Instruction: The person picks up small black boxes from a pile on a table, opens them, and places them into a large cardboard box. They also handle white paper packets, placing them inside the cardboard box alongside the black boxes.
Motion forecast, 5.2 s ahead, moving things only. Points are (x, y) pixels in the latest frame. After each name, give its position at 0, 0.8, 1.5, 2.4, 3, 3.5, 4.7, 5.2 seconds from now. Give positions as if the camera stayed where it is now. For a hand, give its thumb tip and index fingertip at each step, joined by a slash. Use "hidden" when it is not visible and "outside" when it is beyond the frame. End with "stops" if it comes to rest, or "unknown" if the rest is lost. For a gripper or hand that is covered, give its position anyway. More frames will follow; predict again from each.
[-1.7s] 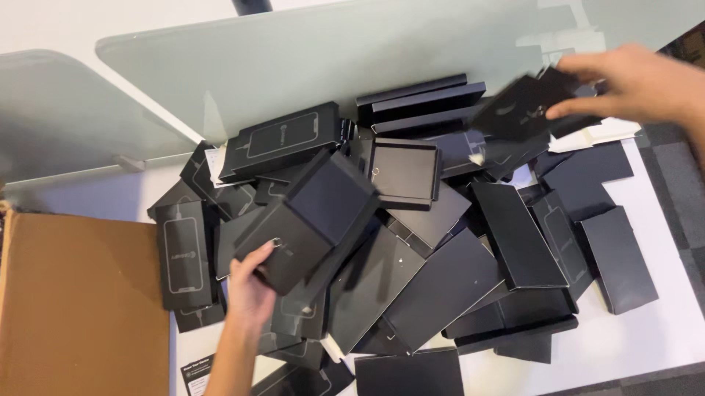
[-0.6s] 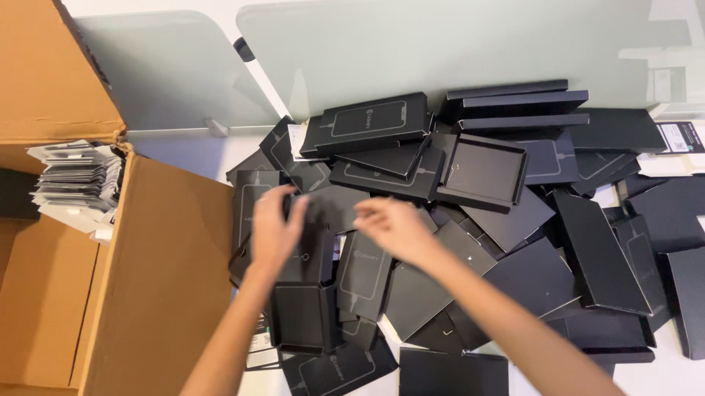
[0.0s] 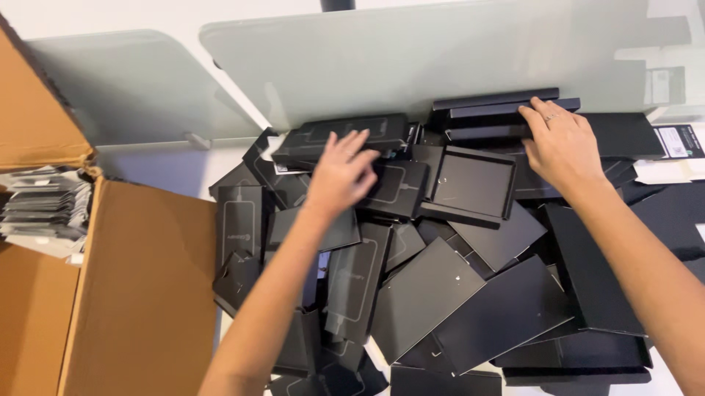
black cardboard tray with white underside: (468, 186) (468, 186) (435, 118) (274, 272) (260, 271) (260, 271) (282, 262) (284, 265)
flat dark box: (501, 236) (501, 236) (480, 198) (486, 203) stops
flat dark gray box: (424, 297) (424, 297) (424, 297) (424, 297) (410, 252) (411, 248) (415, 267) (415, 267)
flat navy-black box: (501, 314) (501, 314) (501, 314) (496, 319) (482, 245) (520, 260) (534, 261) (534, 261)
black box with phone outline: (380, 187) (344, 182) (331, 198) stops
left hand: (369, 171)/(374, 152) (429, 237)/(428, 189) (393, 150)/(390, 139) (287, 299)/(284, 281) (390, 313)/(389, 281) (412, 323)/(396, 274) (261, 296)/(228, 263) (262, 297)/(238, 270)
right hand: (528, 143)/(524, 108) (516, 165)/(534, 132) (526, 245)/(542, 215) (473, 313)/(481, 281) (479, 272)/(470, 253) (458, 304)/(458, 268) (272, 366)/(278, 326) (278, 352)/(274, 317)

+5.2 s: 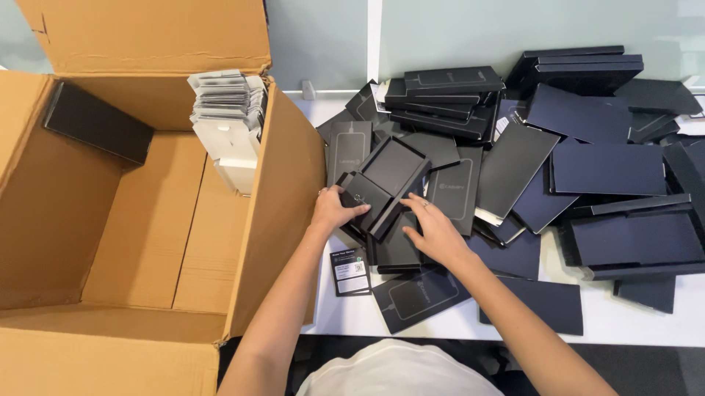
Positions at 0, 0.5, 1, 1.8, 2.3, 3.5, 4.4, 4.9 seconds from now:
black cardboard tray with white underside: (382, 187) (376, 187) (390, 206) (409, 203) (408, 211) (419, 210) stops
left hand: (366, 210)/(339, 191) (357, 189)/(350, 180) (346, 193)/(351, 192) (336, 162)/(364, 153) (382, 223)/(383, 214) (406, 223)/(408, 216) (406, 223)/(406, 212) (403, 221)/(404, 211)
right hand: (405, 230)/(404, 200) (408, 225)/(410, 195) (410, 255)/(398, 212) (405, 228)/(416, 196) (393, 240)/(403, 223) (414, 230)/(422, 215) (417, 231)/(426, 203) (405, 228)/(419, 202)

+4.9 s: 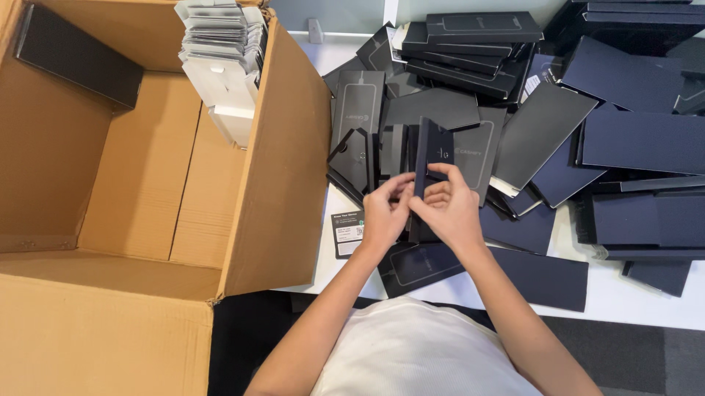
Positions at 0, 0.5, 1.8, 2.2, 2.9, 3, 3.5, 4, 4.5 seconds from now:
black cardboard tray with white underside: (431, 176) (419, 173) (137, 82) (204, 98) (206, 84) (203, 66) (199, 53) (219, 74) (224, 70)
left hand: (410, 189)/(412, 178) (396, 181)/(400, 176) (162, 128)/(156, 109) (220, 123)/(217, 113) (228, 119)/(194, 107) (229, 120)/(192, 106) (236, 123)/(198, 108) (237, 124)/(208, 113) (225, 118)/(208, 116)
right hand: (412, 197)/(430, 169) (460, 177)/(472, 157) (115, 75)/(129, 63) (197, 80)/(213, 66) (200, 64)/(213, 51) (197, 50)/(212, 39) (189, 37)/(202, 25) (211, 50)/(230, 33) (219, 57)/(236, 45)

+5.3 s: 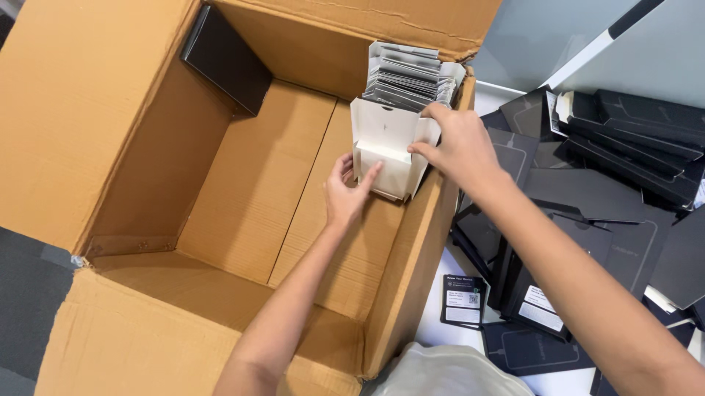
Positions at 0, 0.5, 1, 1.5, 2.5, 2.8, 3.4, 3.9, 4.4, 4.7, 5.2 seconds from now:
left hand: (379, 167)/(357, 156) (380, 168)/(352, 148) (379, 174)/(345, 140) (405, 179)/(348, 142) (409, 182)/(348, 139) (409, 181)/(348, 138) (414, 190)/(349, 137) (410, 185)/(349, 139) (410, 188)/(348, 136) (405, 165)/(345, 135) (402, 147)/(353, 124)
right hand: (406, 147)/(421, 117) (408, 149)/(429, 114) (431, 130)/(436, 128) (426, 133)/(426, 128) (430, 141)/(441, 138) (435, 150)/(438, 134) (429, 134)/(436, 129) (422, 137)/(437, 127) (435, 131)/(436, 125) (437, 131)/(441, 130) (434, 134)/(438, 132)

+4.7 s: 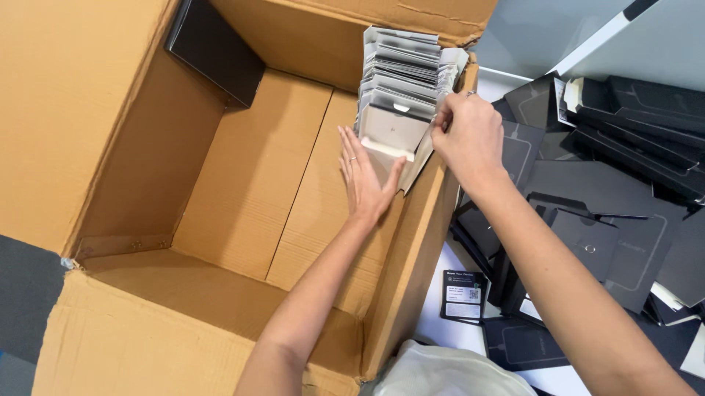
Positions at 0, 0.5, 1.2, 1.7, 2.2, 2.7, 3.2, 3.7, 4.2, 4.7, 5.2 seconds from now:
black cardboard tray with white underside: (394, 145) (397, 142) (409, 172) stops
black cardboard tray with white underside: (564, 265) (564, 265) (564, 265) (573, 278) (565, 277) (567, 275) (574, 284) (582, 292) (582, 292) (572, 286) (597, 283)
black card with white QR label: (529, 306) (529, 306) (529, 306) (529, 306) (529, 306) (546, 299) (547, 300) (466, 300) stops
left hand: (405, 159)/(343, 128) (403, 140)/(351, 116) (413, 159)/(361, 124) (561, 270)/(561, 255) (554, 288)/(548, 267) (562, 315)/(557, 274) (576, 290)/(569, 283) (475, 282)/(466, 277) (515, 292)/(506, 275) (530, 276)/(515, 267) (545, 281)/(539, 271)
right hand: (439, 124)/(444, 123) (436, 127)/(440, 125) (504, 204)/(515, 184) (621, 286)/(634, 273) (605, 312)/(622, 298) (586, 317)/(602, 292) (603, 306)/(610, 298) (529, 315)/(529, 291) (586, 308)/(590, 295) (590, 310)/(601, 301) (618, 310)/(609, 295)

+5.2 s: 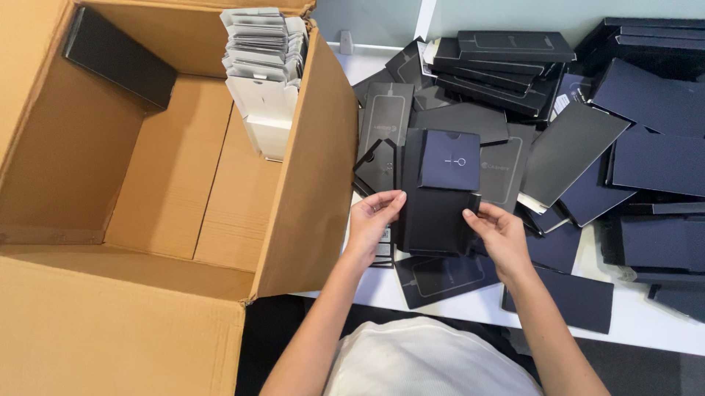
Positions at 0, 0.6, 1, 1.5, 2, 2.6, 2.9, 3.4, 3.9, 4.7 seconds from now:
black cardboard tray with white underside: (441, 191) (343, 173) (232, 149) (111, 34) (181, 63) (249, 103) (247, 102) (250, 100) (255, 109) (258, 103)
left hand: (401, 198)/(402, 194) (261, 154)/(281, 138) (200, 124)/(233, 99) (117, 56)/(134, 53) (169, 66)/(182, 65) (244, 108)/(228, 104) (288, 134)/(219, 109) (287, 130)/(230, 108) (290, 137)/(242, 122) (299, 141)/(239, 119)
right hand: (467, 214)/(465, 206) (373, 169)/(367, 151) (259, 144)/(244, 140) (189, 36)/(186, 29) (200, 51)/(211, 37) (277, 85)/(273, 66) (278, 86)/(279, 70) (270, 74)/(275, 70) (280, 72)/(277, 68) (278, 73)/(275, 66)

